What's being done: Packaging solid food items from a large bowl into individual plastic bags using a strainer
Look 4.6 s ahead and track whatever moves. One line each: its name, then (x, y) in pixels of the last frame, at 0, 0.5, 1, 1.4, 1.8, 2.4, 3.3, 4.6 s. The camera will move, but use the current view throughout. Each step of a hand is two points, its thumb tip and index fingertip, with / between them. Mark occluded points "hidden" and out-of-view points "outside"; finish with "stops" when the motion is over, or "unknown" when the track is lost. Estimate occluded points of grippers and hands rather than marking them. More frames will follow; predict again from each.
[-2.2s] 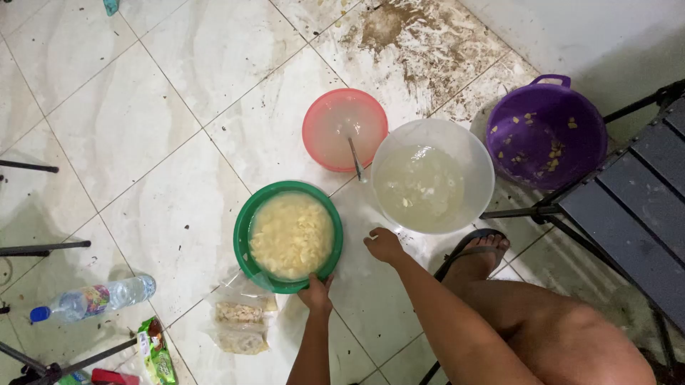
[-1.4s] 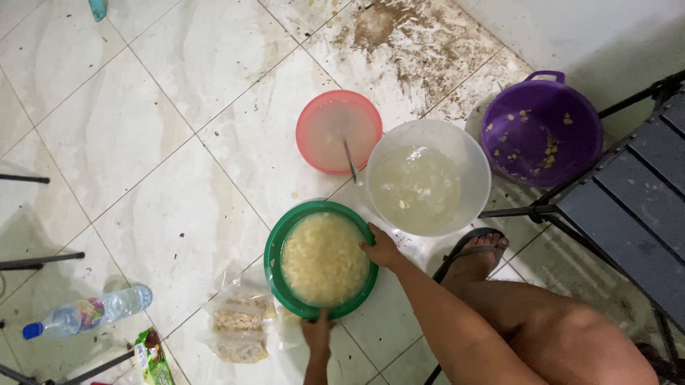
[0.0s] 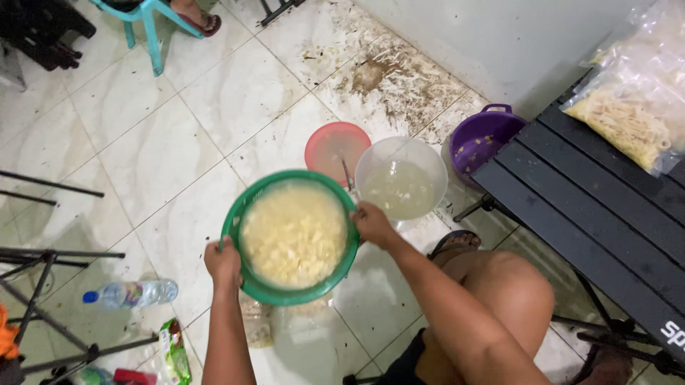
green plastic basin of sliced food: (291, 236) (358, 222) (438, 241) (522, 245) (561, 249) (579, 241) (595, 262) (595, 262)
left hand: (225, 238)/(227, 245) (264, 208)/(266, 214) (329, 194)/(327, 200) (407, 166)/(405, 171) (458, 156)/(453, 163) (480, 144)/(473, 150) (481, 104)/(473, 112) (484, 103)/(474, 109)
right hand: (347, 221)/(352, 225) (445, 198)/(442, 204) (539, 236)/(532, 239) (621, 279)/(613, 277) (649, 301)/(639, 299) (664, 301)/(657, 300) outside outside

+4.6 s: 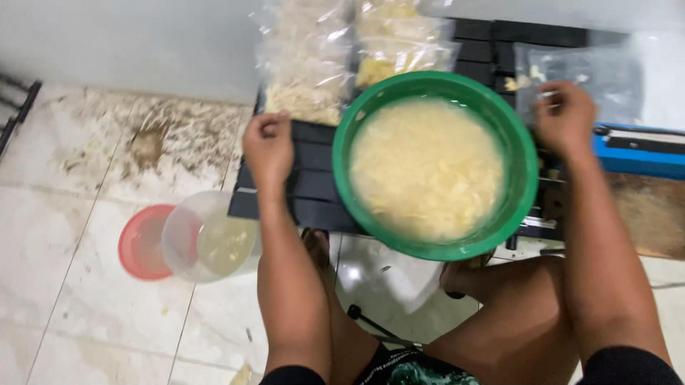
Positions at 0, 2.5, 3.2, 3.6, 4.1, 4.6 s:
long-handled metal strainer: hidden (167, 287) (145, 297) (143, 200) (425, 200) (482, 194)
left hand: (284, 115)/(282, 123) (182, 315)/(184, 322) (154, 321)/(158, 313) (140, 270)/(160, 276) (418, 275)/(439, 286) (481, 306)/(490, 329)
right hand: (545, 100)/(540, 90) (607, 160)/(605, 158) (613, 165)/(610, 164) (611, 176)/(606, 175) (486, 291)/(478, 270) (520, 255)/(497, 235)

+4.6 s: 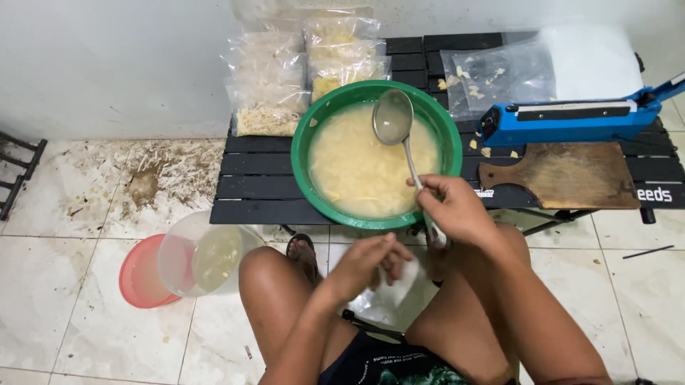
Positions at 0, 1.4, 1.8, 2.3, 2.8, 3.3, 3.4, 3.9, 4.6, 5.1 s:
long-handled metal strainer: (411, 166) (390, 167) (436, 134) (416, 167) (416, 162) (439, 148) stops
empty clear plastic bag: (499, 79) (499, 79) (499, 79) (499, 79) (499, 79) (499, 79) (499, 79) (499, 79) (501, 71) (512, 66)
left hand: (392, 235)/(407, 257) (346, 261)/(341, 274) (351, 255)/(336, 274) (351, 253)/(344, 270) (349, 253)/(343, 264) (351, 251)/(344, 262) (351, 251)/(343, 261) (350, 246)/(344, 255) stops
right hand: (421, 195)/(407, 185) (431, 185)/(422, 175) (476, 157)/(461, 138) (458, 166)/(447, 163) (462, 161)/(457, 154) (563, 59)/(572, 65) (555, 63)/(576, 67) (541, 84)/(566, 81) (465, 79)/(487, 74) (478, 75)/(474, 78)

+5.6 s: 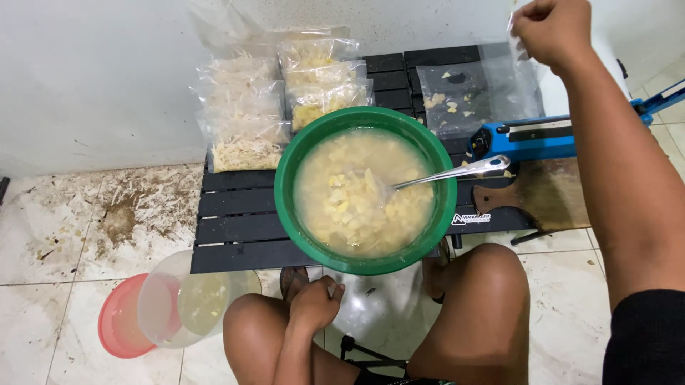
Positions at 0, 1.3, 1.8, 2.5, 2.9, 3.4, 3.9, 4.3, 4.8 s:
empty clear plastic bag: (512, 70) (243, 244) (227, 207) (232, 218) (228, 213) (253, 202) (260, 198) (244, 200) (236, 200)
left hand: (341, 286)/(335, 292) (217, 210)/(212, 209) (181, 206)/(182, 207) (194, 197)/(200, 193) (182, 203)/(186, 199) (236, 214)/(231, 201) (238, 206)/(235, 195) (218, 204)/(218, 201) (193, 211)/(200, 213)
right hand: (515, 23)/(512, 26) (225, 205)/(222, 196) (277, 183)/(274, 176) (238, 226)/(233, 194) (235, 207)/(236, 200) (232, 182)/(236, 176) (231, 190)/(238, 168) (221, 205)/(230, 182) (232, 201)/(235, 195)

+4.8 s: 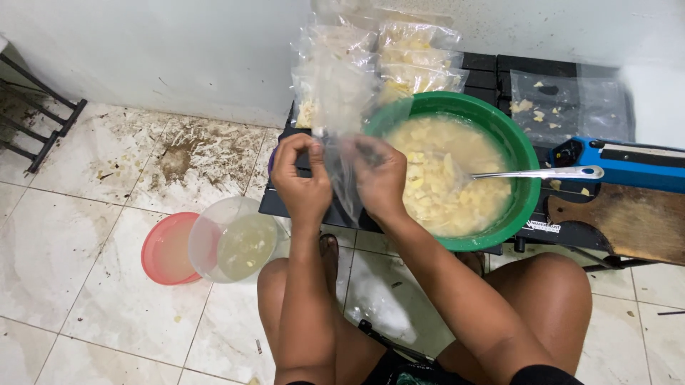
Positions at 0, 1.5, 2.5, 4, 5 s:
long-handled metal strainer: (511, 174) (511, 174) (511, 174) (483, 185) (484, 178)
empty clear plastic bag: (351, 141) (345, 144) (348, 157) (378, 159) (384, 158)
left hand: (314, 141)/(319, 145) (302, 159)/(307, 152) (319, 140)/(322, 134) (355, 142)/(356, 133) (365, 141)/(365, 131)
right hand: (341, 144)/(345, 140) (363, 129)/(364, 118) (378, 154)/(379, 149) (523, 193)/(528, 183) (525, 192)/(529, 184)

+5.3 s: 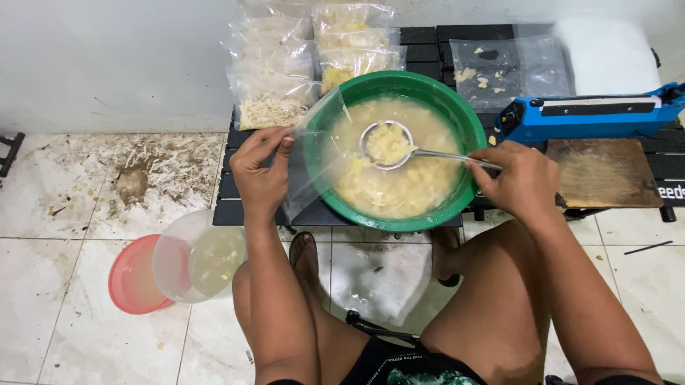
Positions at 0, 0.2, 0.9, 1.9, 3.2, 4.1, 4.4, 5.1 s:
long-handled metal strainer: (433, 154) (436, 157) (432, 157) (448, 125) (453, 137) (449, 141) (450, 142) (453, 134)
right hand: (471, 164)/(475, 155) (471, 165)/(474, 157) (472, 164)/(474, 157) (495, 151)/(494, 146) (498, 160)/(499, 158) (495, 162)/(496, 160) (498, 159)/(496, 158) (500, 160)/(501, 158)

